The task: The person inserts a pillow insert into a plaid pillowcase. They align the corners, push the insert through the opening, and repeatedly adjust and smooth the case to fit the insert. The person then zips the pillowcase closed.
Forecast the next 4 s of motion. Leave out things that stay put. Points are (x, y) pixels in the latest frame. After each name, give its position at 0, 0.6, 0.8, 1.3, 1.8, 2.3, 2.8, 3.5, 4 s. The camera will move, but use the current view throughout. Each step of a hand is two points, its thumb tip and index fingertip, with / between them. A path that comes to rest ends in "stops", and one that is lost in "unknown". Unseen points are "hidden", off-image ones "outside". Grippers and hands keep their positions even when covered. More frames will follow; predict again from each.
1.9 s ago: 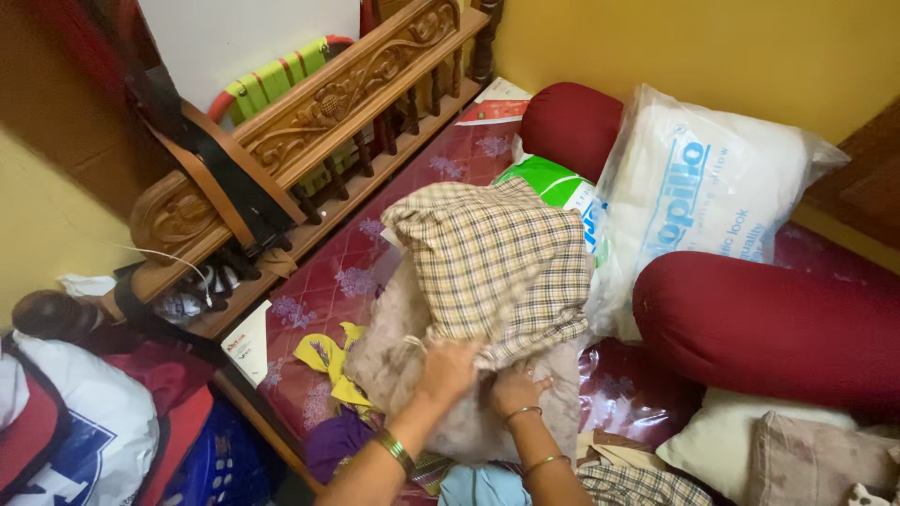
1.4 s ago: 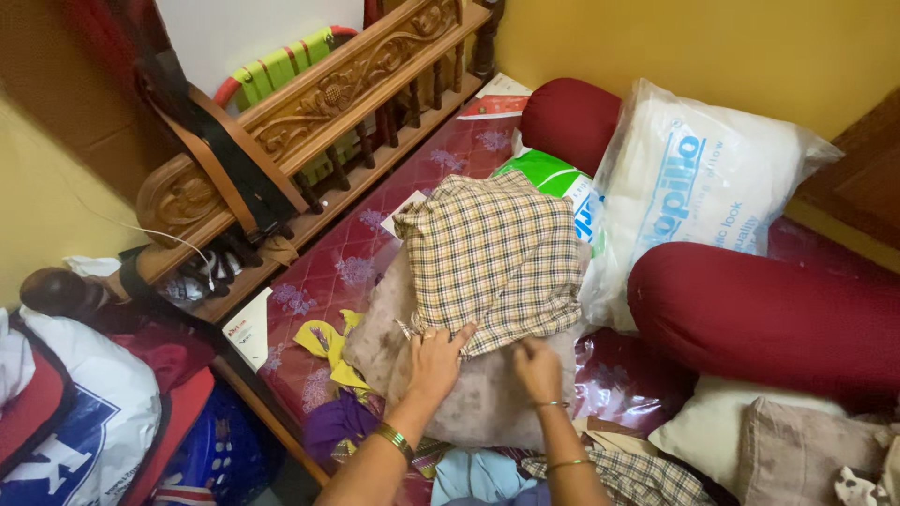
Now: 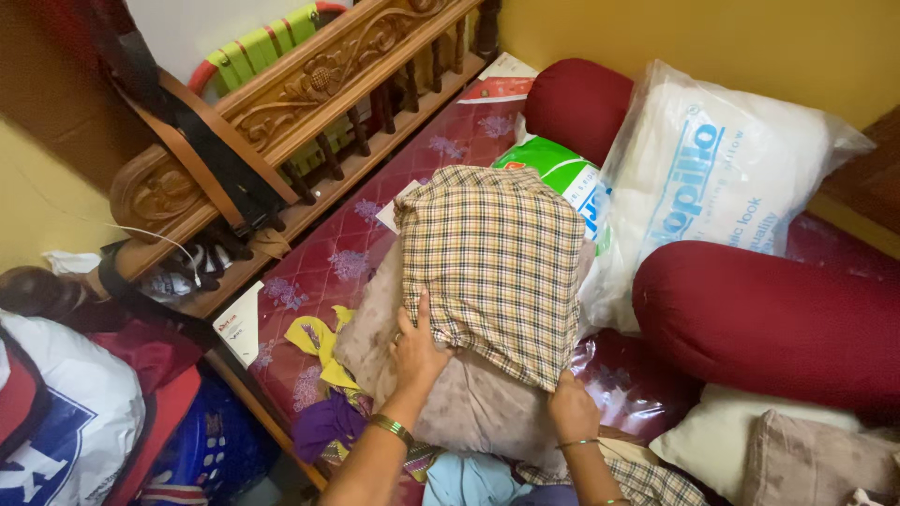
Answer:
plaid pillowcase: (492, 270) (494, 260) (493, 260) (504, 252) (570, 168) (535, 225) (535, 219) (516, 235) (476, 238)
beige pillow insert: (481, 401) (475, 391) (472, 389) (488, 388) (522, 315) (522, 337) (506, 321) (502, 357) (476, 367)
left hand: (453, 351)/(422, 290) (416, 324)/(408, 296) (408, 321)/(411, 306) (521, 307)/(531, 292) (454, 236)/(466, 220) (459, 272)/(469, 256) (459, 232)/(460, 211) (428, 306)/(436, 280) (422, 336)/(415, 311)
right hand: (563, 388)/(566, 383) (544, 380)/(574, 363) (541, 374)/(598, 362) (570, 353)/(571, 337) (627, 299)/(609, 274) (573, 319)/(608, 313) (528, 342)/(592, 312) (485, 345)/(530, 301) (548, 307)/(555, 292)

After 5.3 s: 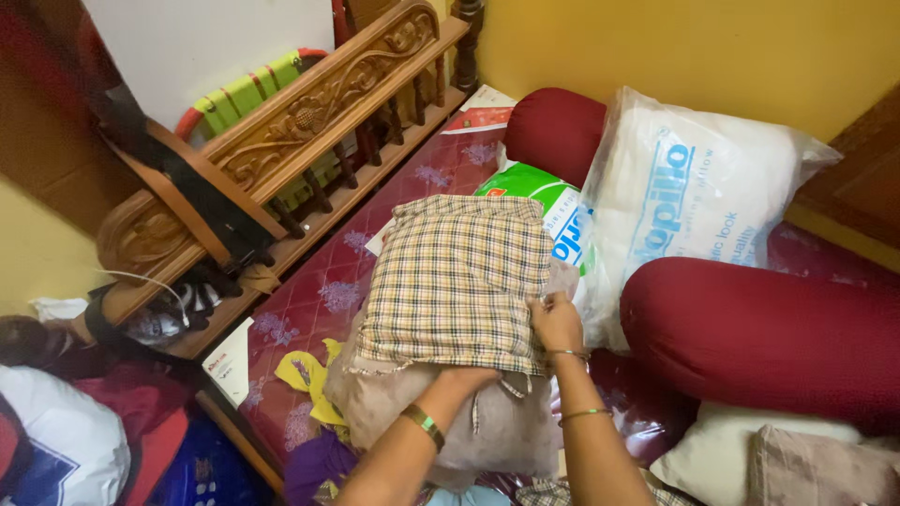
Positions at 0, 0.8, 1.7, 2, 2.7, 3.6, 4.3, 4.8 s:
plaid pillowcase: (458, 284) (462, 289) (467, 283) (464, 287) (467, 277) (472, 295) (466, 295) (463, 301)
beige pillow insert: (464, 415) (466, 419) (471, 412) (473, 414) (462, 401) (457, 444) (442, 450) (442, 450)
left hand: (511, 349)/(509, 325) (507, 328)/(498, 306) (511, 310)/(501, 290) (511, 307)/(501, 287) (492, 304)/(482, 284) (396, 369)/(391, 336) (388, 386)/(396, 373) (380, 411)/(383, 396)
right hand: (538, 297)/(553, 298) (544, 314)/(551, 318) (548, 280)/(548, 274) (535, 290)/(528, 286) (486, 377)/(496, 344) (431, 384)/(434, 379) (422, 395)/(428, 387) (419, 413)/(424, 403)

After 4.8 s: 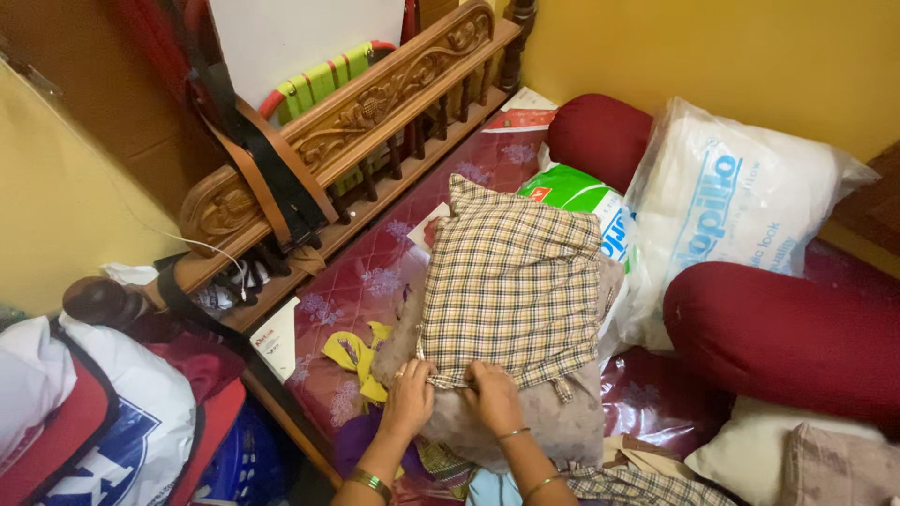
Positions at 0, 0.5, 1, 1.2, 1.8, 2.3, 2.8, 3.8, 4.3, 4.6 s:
plaid pillowcase: (512, 285) (512, 286) (508, 293) (510, 294) (515, 295) (539, 193) (548, 234) (558, 248) stops
beige pillow insert: (503, 417) (503, 417) (503, 417) (503, 417) (500, 426) (474, 363) (497, 370) (487, 363) stops
left hand: (428, 385)/(432, 371) (454, 394)/(441, 366) (439, 374)/(441, 366) (436, 387)/(438, 374) (465, 356)/(436, 338) (597, 331)/(591, 310) (498, 361)/(509, 318) (499, 381)/(495, 314) (489, 372)/(495, 327) (499, 381)/(498, 320)
right hand: (467, 389)/(473, 379) (581, 357)/(581, 337) (583, 397)/(597, 383) (570, 405)/(596, 376) (556, 388)/(600, 357) (555, 334)/(543, 325) (577, 326)/(577, 321) (505, 287)/(514, 278) (501, 287)/(505, 269) (500, 283)/(503, 279)

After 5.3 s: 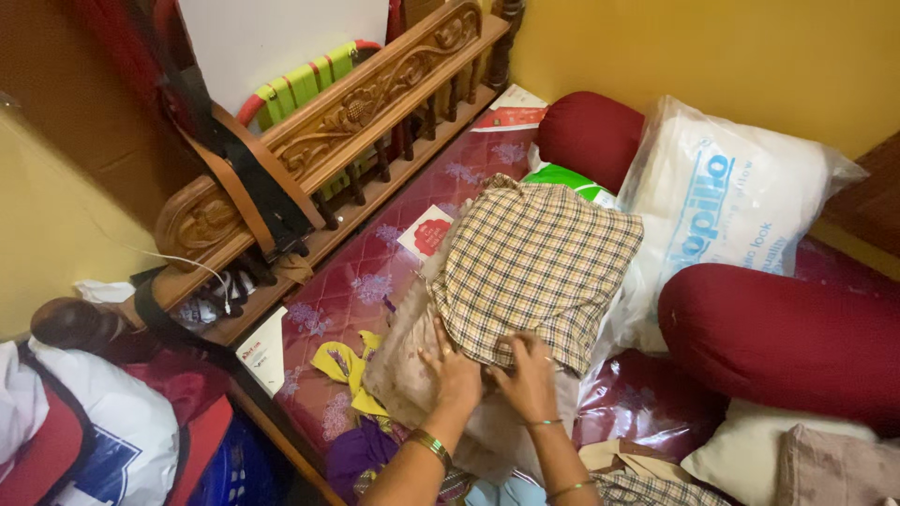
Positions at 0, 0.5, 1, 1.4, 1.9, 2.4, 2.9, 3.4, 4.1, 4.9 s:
left hand: (485, 374)/(474, 331) (491, 392)/(483, 330) (482, 374)/(467, 338) (462, 324)/(458, 292) (419, 309)/(424, 292) (405, 332)/(412, 310) (419, 354)/(414, 320) (533, 346)/(532, 308) (520, 350)/(523, 316) (520, 353)/(523, 320)
right hand: (497, 368)/(506, 342) (567, 371)/(567, 367) (519, 408)/(524, 400) (482, 391)/(499, 325) (487, 396)/(498, 324) (480, 399)/(501, 329) (534, 365)/(534, 357) (574, 335)/(580, 327) (591, 309)/(595, 317) (605, 290)/(613, 297)

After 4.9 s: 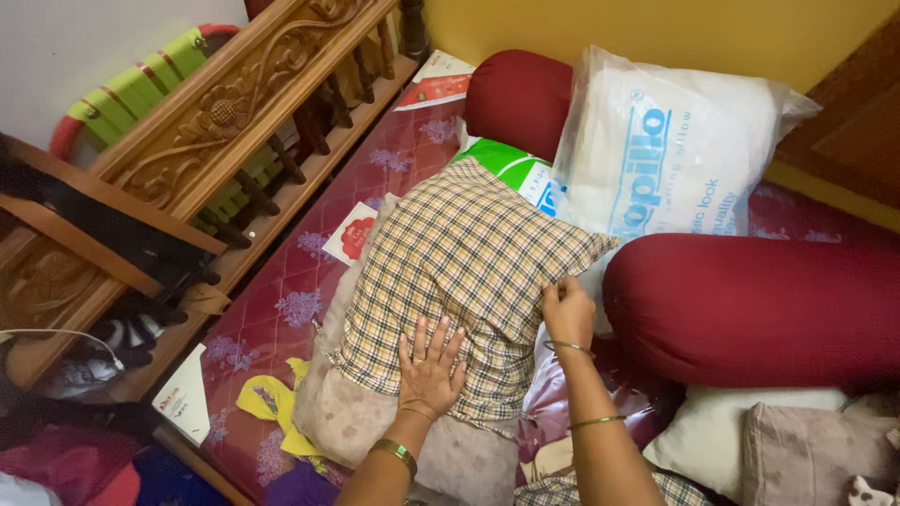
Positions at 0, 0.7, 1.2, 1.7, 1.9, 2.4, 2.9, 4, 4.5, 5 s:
right hand: (546, 283)/(556, 288) (524, 283)/(532, 271) (506, 282)/(515, 276) (478, 329)/(477, 323) (513, 303)/(520, 299) (529, 336)/(531, 333) (523, 297)/(523, 295) (509, 268)/(512, 268) (503, 252)/(505, 255) (460, 283)/(460, 282)

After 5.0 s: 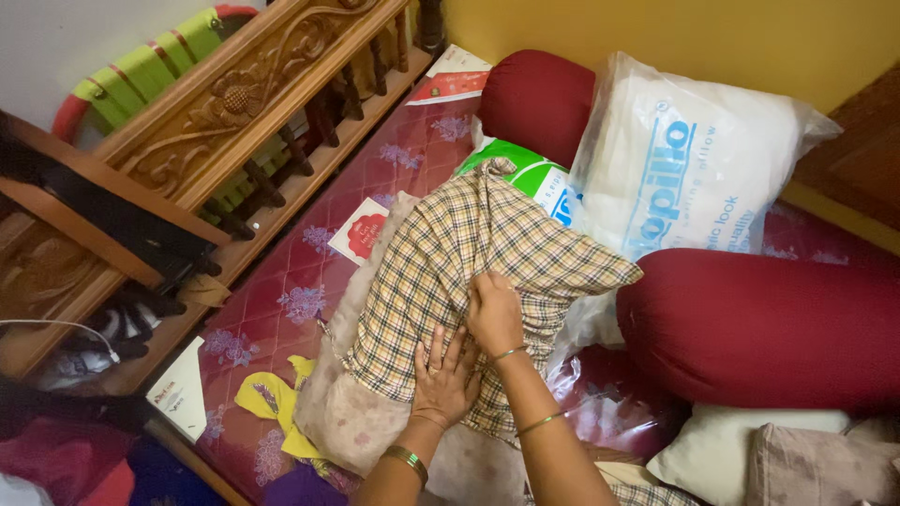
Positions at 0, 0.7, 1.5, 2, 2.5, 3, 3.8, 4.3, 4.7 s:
plaid pillowcase: (471, 292) (471, 294) (517, 307) (549, 369) (550, 378) (552, 385) (546, 395) stops
beige pillow insert: (422, 439) (423, 446) (386, 461) outside outside outside stops
left hand: (477, 376)/(472, 338) (451, 344)/(454, 335) (502, 378)/(462, 336) (534, 446)/(518, 417) (522, 460)/(514, 450) (526, 363)/(518, 359) (515, 396)/(506, 395) (519, 434)/(510, 431) (509, 391)/(502, 353)
right hand: (473, 289)/(473, 288) (464, 350)/(482, 312) (509, 386)/(522, 355) (542, 386)/(577, 357) (548, 396)/(551, 393) (533, 419)/(539, 417) (539, 416)/(549, 412) (558, 399)/(559, 395) (561, 420)/(554, 391)

